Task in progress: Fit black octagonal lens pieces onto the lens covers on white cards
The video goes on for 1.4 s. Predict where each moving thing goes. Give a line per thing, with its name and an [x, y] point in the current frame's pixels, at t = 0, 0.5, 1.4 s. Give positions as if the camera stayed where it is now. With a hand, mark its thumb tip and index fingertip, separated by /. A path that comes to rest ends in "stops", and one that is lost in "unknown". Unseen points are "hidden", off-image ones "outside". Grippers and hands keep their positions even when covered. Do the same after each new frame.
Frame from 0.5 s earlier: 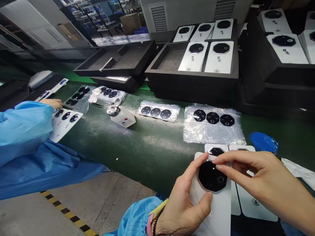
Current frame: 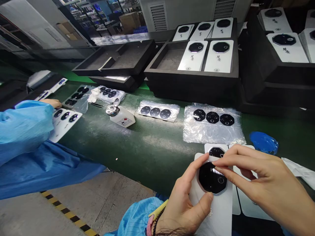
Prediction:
left hand: [213, 193]/[207, 154] [214, 193]/[208, 155] [213, 201]/[206, 159]
right hand: [215, 160]/[210, 170] [225, 162]/[212, 171] [223, 182]/[210, 173]

